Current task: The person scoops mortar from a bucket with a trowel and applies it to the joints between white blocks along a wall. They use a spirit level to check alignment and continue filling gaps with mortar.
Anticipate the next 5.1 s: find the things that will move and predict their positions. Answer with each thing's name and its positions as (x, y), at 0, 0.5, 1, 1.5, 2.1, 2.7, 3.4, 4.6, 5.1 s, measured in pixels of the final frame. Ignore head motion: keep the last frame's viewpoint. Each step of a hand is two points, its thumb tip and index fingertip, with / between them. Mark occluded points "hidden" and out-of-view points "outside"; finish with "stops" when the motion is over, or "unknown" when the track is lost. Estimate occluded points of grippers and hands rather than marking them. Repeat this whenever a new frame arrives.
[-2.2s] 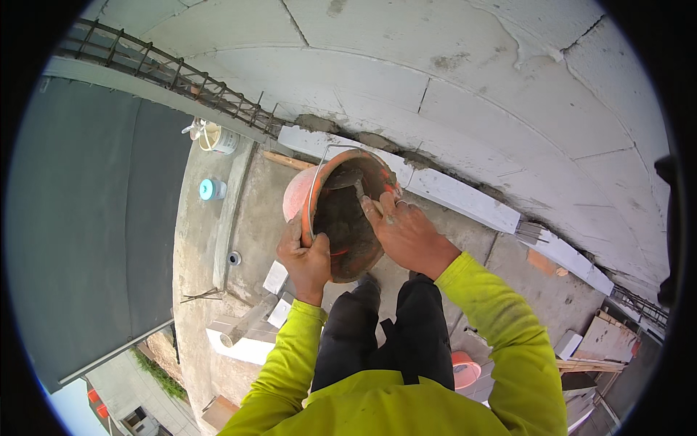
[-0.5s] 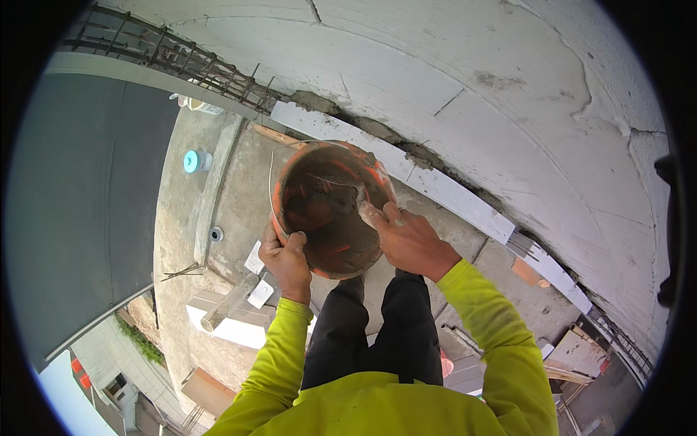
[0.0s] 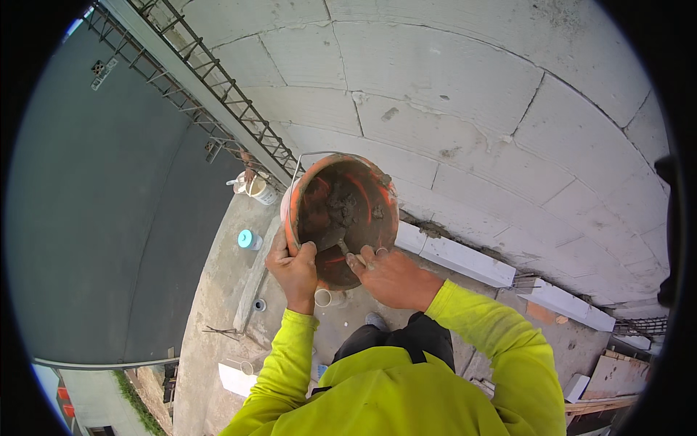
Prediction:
orange mortar bucket: (341, 220) (328, 214) (325, 211) (340, 207) (358, 221) (362, 297) (357, 303) (369, 267) (346, 300)
trowel with wooden handle: (340, 242) (340, 208) (347, 197) (363, 229) (378, 231) (441, 241) (431, 249) (387, 299) (446, 248)
left hand: (310, 244)/(302, 216) (298, 244)/(289, 213) (292, 240)/(282, 211) (321, 239)/(320, 201) (327, 233)/(315, 203) (348, 303)/(338, 293) (341, 309)/(332, 300) (360, 277)/(354, 259) (334, 303)/(328, 294)
right hand: (370, 264)/(353, 238) (369, 251)/(358, 228) (371, 261)/(358, 230) (378, 263)/(372, 239) (411, 249)/(385, 235) (442, 259)/(441, 245) (430, 259)/(432, 256) (403, 308)/(394, 300) (443, 258)/(443, 258)

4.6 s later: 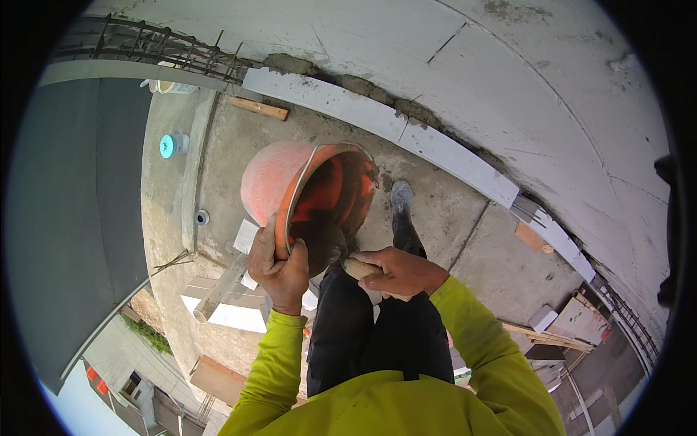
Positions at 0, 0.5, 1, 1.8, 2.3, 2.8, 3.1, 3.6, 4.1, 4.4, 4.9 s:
orange mortar bucket: (309, 202) (285, 235) (276, 251) (230, 203) (239, 201) (224, 214) stops
trowel with wooden handle: (342, 259) (437, 153) (422, 181) (310, 144) (282, 106) (281, 104) (280, 105) (275, 106) (266, 106) (280, 108) (286, 103)
left hand: (291, 241)/(274, 212) (265, 259)/(254, 244) (249, 273)/(238, 259) (223, 222)/(225, 222) (240, 226)/(242, 239) (270, 264)/(271, 266) (313, 241)/(311, 240) (318, 235)/(318, 237) (320, 233)/(322, 232) stops
right hand: (368, 281)/(353, 257) (433, 169)/(431, 166) (421, 201)/(420, 203) (317, 155)/(325, 151) (297, 124)/(293, 107) (294, 119)/(289, 103) (292, 119)/(288, 105) (296, 119)/(286, 105) (281, 114)/(282, 108) (296, 117)/(291, 108) (306, 105)/(296, 100)

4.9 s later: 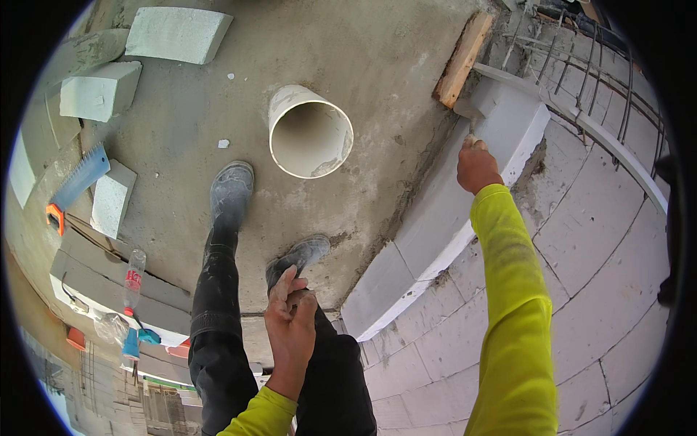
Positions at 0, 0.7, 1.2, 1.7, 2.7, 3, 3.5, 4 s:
trowel with wooden handle: (472, 122) (435, 176) (447, 151) (464, 130) (418, 226) (415, 200) (441, 155) (421, 199)
left hand: (308, 296)/(293, 270) (316, 299)/(303, 274) (318, 300)/(306, 277) (316, 301)/(303, 278) (309, 302)/(295, 279) (305, 304)/(292, 282) (308, 304)/(294, 282) (313, 303)/(300, 281)
right hand: (468, 160)/(473, 138) (434, 219)/(439, 193) (440, 196)/(446, 172) (457, 170)/(463, 149) (406, 262)/(418, 235) (405, 240)/(415, 215) (423, 196)/(442, 168) (396, 244)/(419, 216)

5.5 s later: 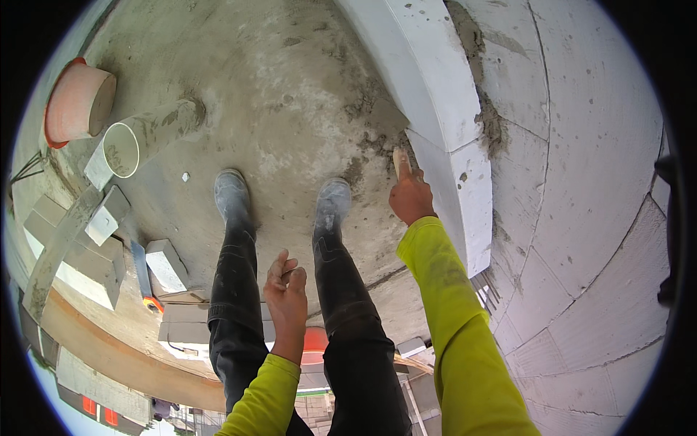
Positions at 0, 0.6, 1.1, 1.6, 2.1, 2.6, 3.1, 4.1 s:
trowel with wooden handle: (401, 150) (318, 59) (283, 42) (348, 194) (400, 265) (429, 249) (402, 193) (395, 187)
left hand: (297, 270)/(287, 254) (295, 268)/(283, 251) (285, 268)/(279, 251) (260, 268)/(251, 248) (283, 292)/(277, 263) (255, 250)/(264, 215) (233, 231)/(255, 174) (210, 211)/(240, 164)
right hand: (397, 191)/(407, 152) (308, 106)/(314, 89) (266, 66)/(273, 75) (341, 222)/(348, 221) (379, 268)/(385, 268) (419, 242)/(414, 241) (391, 183)/(396, 196) (363, 173)/(377, 184)

